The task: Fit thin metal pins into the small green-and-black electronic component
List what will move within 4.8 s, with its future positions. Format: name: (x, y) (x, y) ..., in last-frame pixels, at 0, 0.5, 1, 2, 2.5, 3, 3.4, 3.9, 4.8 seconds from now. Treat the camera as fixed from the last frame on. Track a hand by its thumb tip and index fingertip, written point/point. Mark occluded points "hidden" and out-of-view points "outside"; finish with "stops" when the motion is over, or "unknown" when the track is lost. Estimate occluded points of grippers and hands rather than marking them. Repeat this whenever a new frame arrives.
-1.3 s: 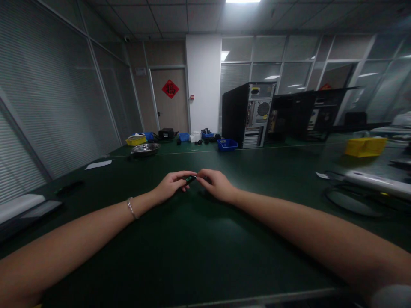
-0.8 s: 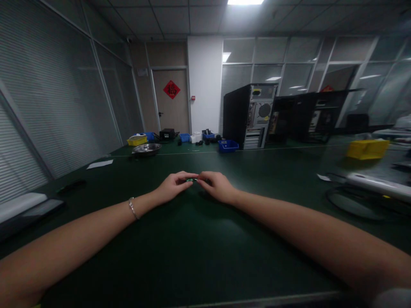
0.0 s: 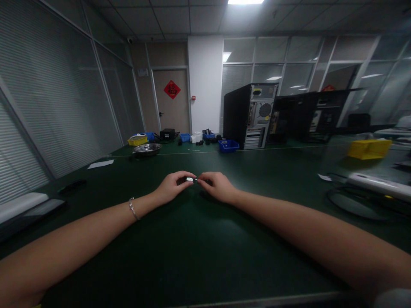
small green-and-black electronic component: (191, 180) (191, 180) (192, 181) (195, 189) stops
left hand: (192, 183)/(197, 178) (191, 182)/(196, 177) (191, 184)/(196, 178) (195, 192)/(201, 186) (195, 194)/(198, 188) (193, 192)/(197, 183) (193, 193)/(197, 187) stops
right hand: (200, 183)/(197, 185) (200, 182)/(198, 185) (200, 183)/(198, 186) (200, 179)/(199, 184) (200, 180)/(200, 185) (203, 197)/(202, 193) (204, 195)/(202, 194) (201, 185)/(200, 186) (203, 192)/(201, 189)

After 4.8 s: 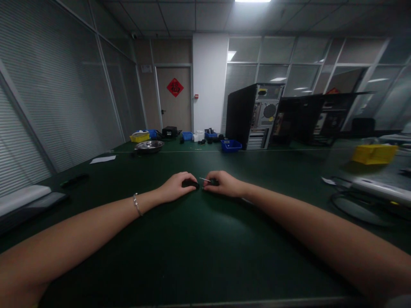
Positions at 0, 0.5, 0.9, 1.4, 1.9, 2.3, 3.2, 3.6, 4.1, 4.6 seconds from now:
right hand: (206, 191)/(204, 187) (202, 185)/(201, 182) (199, 190)/(198, 186) (198, 193)/(198, 189) (201, 182)/(200, 183) (200, 189)/(199, 187) (200, 188)/(197, 183) (199, 185)/(198, 186) (200, 187)/(199, 187) (198, 184)/(198, 184)

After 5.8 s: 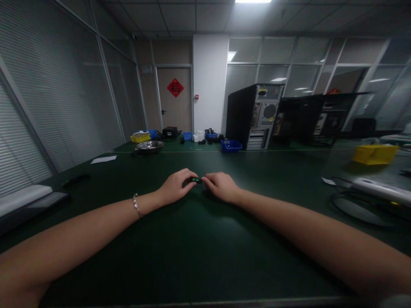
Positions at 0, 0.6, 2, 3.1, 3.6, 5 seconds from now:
right hand: (202, 179)/(208, 187) (203, 180)/(208, 189) (202, 185)/(207, 193) (202, 191)/(203, 192) (204, 189)/(200, 183) (203, 185)/(203, 187)

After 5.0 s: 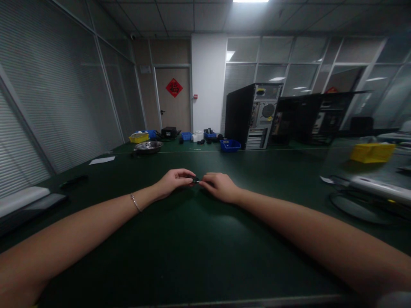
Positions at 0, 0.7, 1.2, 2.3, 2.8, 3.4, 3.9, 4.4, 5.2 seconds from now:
small green-and-black electronic component: (195, 180) (195, 180) (195, 181) (195, 181) (195, 181) (196, 181) (187, 173) (195, 175) (196, 181)

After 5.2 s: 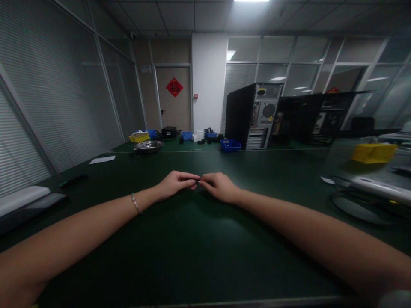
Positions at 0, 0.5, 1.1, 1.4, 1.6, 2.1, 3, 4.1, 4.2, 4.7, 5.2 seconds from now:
small green-and-black electronic component: (196, 181) (195, 181) (193, 179) (193, 187) (195, 195) (195, 192) (189, 183) (187, 183) (187, 182) (194, 180) (196, 178)
thin metal-tipped tool with dark handle: (202, 181) (200, 182) (201, 179) (202, 179) (201, 179) (205, 189) (203, 196) (200, 192) (199, 192) (206, 177) (207, 179)
left hand: (196, 183)/(200, 178) (195, 182)/(198, 178) (195, 182)/(196, 177) (196, 185)/(198, 186) (198, 191)/(198, 194) (195, 196)/(199, 188) (189, 190)/(196, 181) (186, 190)/(194, 179) (186, 190)/(194, 176) (195, 189)/(198, 176) (200, 188)/(198, 174)
right hand: (201, 184)/(199, 187) (201, 184)/(201, 188) (202, 181)/(201, 185) (202, 182)/(201, 185) (201, 182)/(201, 186) (201, 193)/(199, 191) (200, 203)/(195, 201) (193, 206)/(196, 195) (192, 206)/(194, 197) (198, 184)/(197, 178) (200, 184)/(199, 176)

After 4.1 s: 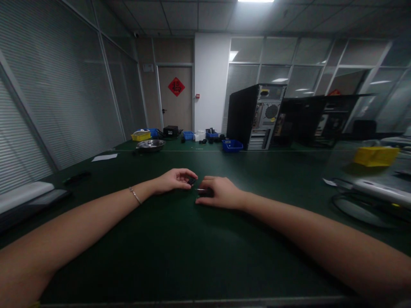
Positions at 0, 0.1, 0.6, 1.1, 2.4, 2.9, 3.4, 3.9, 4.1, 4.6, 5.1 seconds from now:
small green-and-black electronic component: (192, 181) (192, 181) (198, 179) (201, 177) (200, 178) (201, 178) (202, 179) (203, 180) (202, 180) (199, 180) (197, 177)
thin metal-tipped tool with dark handle: (205, 191) (204, 191) (211, 177) (212, 178) (209, 180) (211, 180) (211, 179) (211, 180) (210, 180) (217, 169) (205, 176)
left hand: (191, 189)/(199, 178) (191, 188)/(198, 175) (200, 188)/(202, 175) (205, 187)/(203, 173) (203, 182)/(204, 174) (202, 181)/(203, 173) (202, 183)/(203, 174) (202, 183)/(202, 176) (203, 184)/(202, 176) (200, 183)/(201, 176) (197, 175)/(202, 173)
right hand: (198, 204)/(200, 194) (197, 205)/(199, 195) (203, 183)/(202, 177) (205, 183)/(203, 175) (205, 183)/(198, 178) (205, 184)/(201, 178) (206, 185)/(202, 177) (204, 186)/(200, 178) (203, 188)/(199, 179) (209, 172)/(208, 172) (205, 179)/(202, 182)

